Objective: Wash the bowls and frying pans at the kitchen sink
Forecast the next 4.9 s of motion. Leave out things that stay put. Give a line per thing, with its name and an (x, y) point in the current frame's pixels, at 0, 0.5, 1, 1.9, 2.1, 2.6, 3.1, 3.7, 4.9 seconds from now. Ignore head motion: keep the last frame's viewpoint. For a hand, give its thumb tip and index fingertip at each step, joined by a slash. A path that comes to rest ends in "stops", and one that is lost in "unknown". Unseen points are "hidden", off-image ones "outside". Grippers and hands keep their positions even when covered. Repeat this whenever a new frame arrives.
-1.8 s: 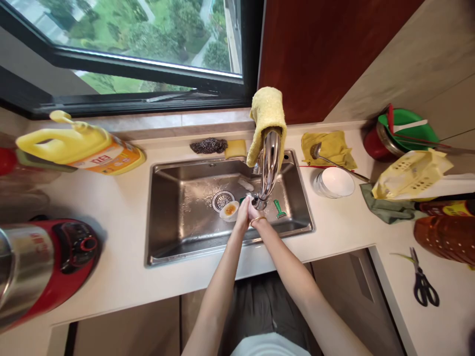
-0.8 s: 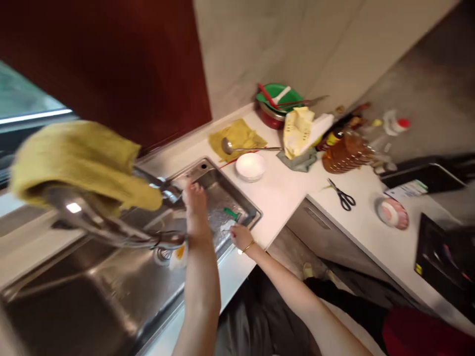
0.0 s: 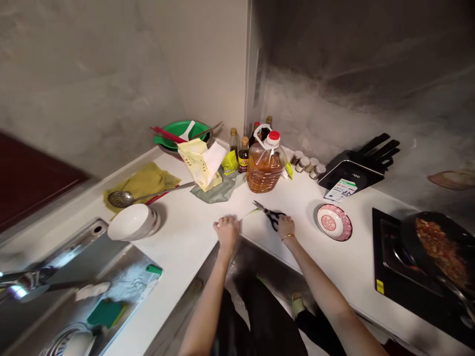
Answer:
black kitchen scissors: (270, 215) (293, 237) (314, 247) outside outside outside outside outside outside
green onion stalk: (251, 213) (244, 207) (295, 203) outside outside outside outside outside outside
left hand: (239, 222)/(235, 220) (242, 214)/(240, 217) (285, 204)/(282, 208) outside/(473, 232) outside outside outside outside outside
right hand: (277, 223)/(281, 219) (286, 253)/(285, 250) (304, 262)/(306, 259) outside outside outside outside outside outside

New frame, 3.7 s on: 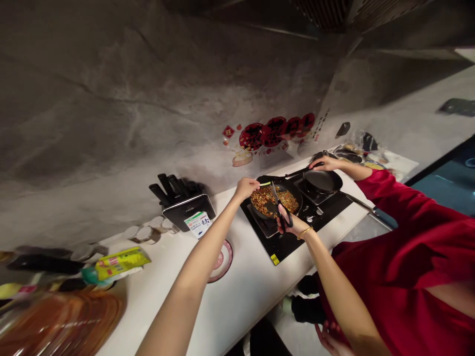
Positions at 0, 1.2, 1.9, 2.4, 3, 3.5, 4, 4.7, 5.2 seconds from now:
left hand: (258, 185)/(261, 186) (263, 186)/(265, 189) (267, 186)/(269, 188) (266, 185)/(269, 186) (267, 186)/(270, 187) (268, 186)/(271, 187) (271, 184)/(272, 186) (274, 182)/(272, 186) (277, 182)/(274, 185)
right hand: (277, 206)/(279, 221) (277, 207)/(281, 222) (278, 207)/(282, 222) (276, 211)/(278, 223) (345, 189)/(343, 183) (283, 208)/(283, 215) (276, 207)/(282, 222) (277, 209)/(285, 223) (277, 209)/(287, 223)

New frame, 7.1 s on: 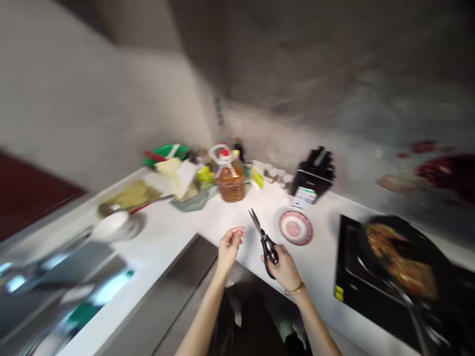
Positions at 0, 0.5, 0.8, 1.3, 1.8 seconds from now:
black kitchen scissors: (265, 243) (76, 303) (45, 327) (25, 341) (16, 340)
left hand: (242, 231)/(243, 229) (5, 313)/(0, 307) unknown
right hand: (265, 254)/(270, 254) (87, 305)/(92, 291) (50, 327)/(58, 311) (22, 353)/(44, 328) (17, 350)/(41, 327)

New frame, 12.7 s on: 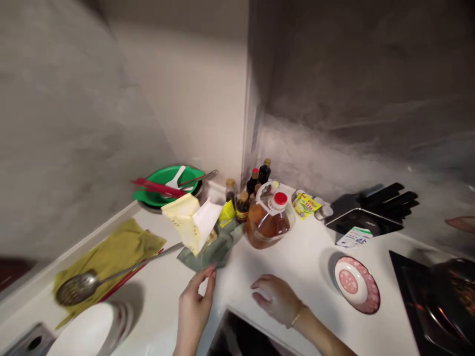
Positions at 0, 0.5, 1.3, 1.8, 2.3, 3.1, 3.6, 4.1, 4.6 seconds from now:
small dark sauce bottle with black flip cap: hidden hidden (296, 262) outside hidden hidden outside outside outside
left hand: (214, 274)/(214, 267) (242, 229)/(238, 229) (310, 286)/(295, 255) outside unknown
right hand: (256, 294)/(251, 291) (284, 206)/(280, 198) (300, 275)/(291, 254) outside outside unknown

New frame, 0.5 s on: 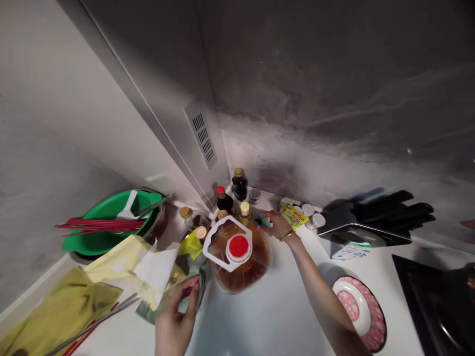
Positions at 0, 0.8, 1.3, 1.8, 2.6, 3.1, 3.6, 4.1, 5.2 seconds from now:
left hand: (199, 286)/(197, 279) outside unknown
right hand: (263, 228)/(259, 217) outside unknown

